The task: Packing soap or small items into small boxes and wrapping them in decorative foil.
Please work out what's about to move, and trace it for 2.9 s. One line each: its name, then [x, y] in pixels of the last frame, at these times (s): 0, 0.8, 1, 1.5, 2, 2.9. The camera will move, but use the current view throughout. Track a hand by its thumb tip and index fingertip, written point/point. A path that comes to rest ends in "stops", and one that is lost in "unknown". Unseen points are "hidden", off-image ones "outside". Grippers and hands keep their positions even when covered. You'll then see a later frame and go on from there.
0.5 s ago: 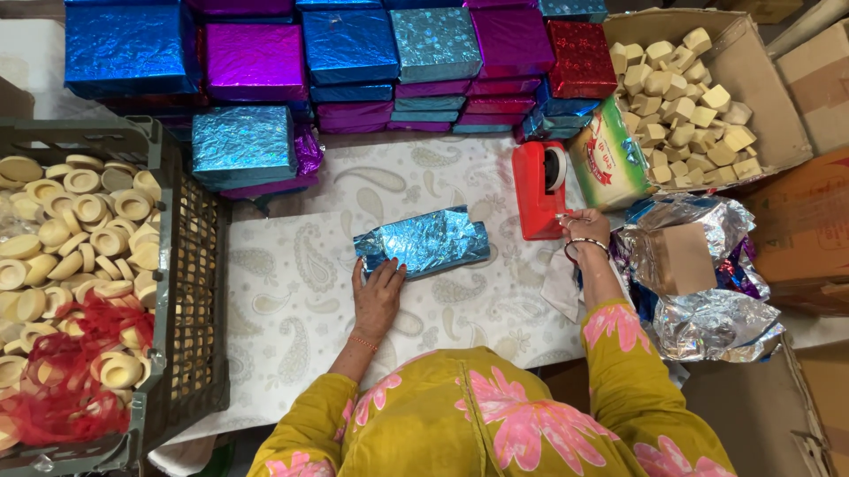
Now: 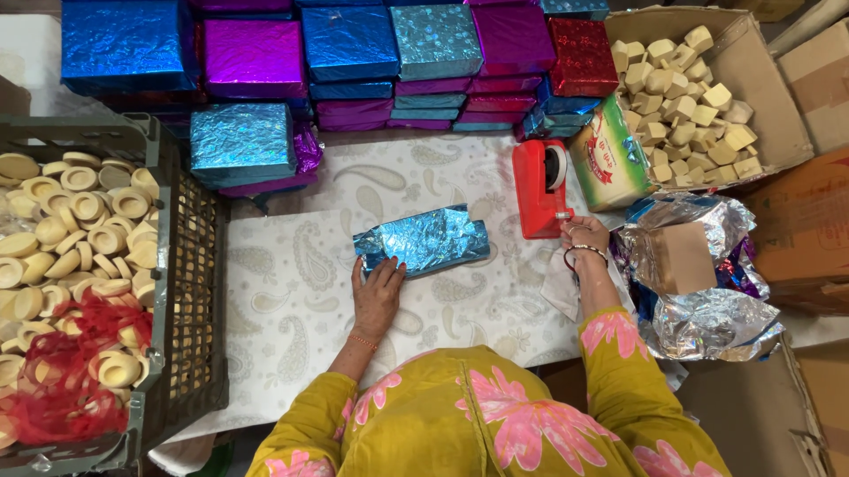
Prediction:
strip of clear adhesive tape: [562, 216] [560, 221] [560, 221] [562, 222] [562, 227] [471, 257]
right hand: [565, 223]/[571, 219] [562, 219]/[561, 223] [562, 219]/[562, 223] [561, 221]/[560, 227] [561, 221]/[560, 224] [473, 250]/[470, 250]

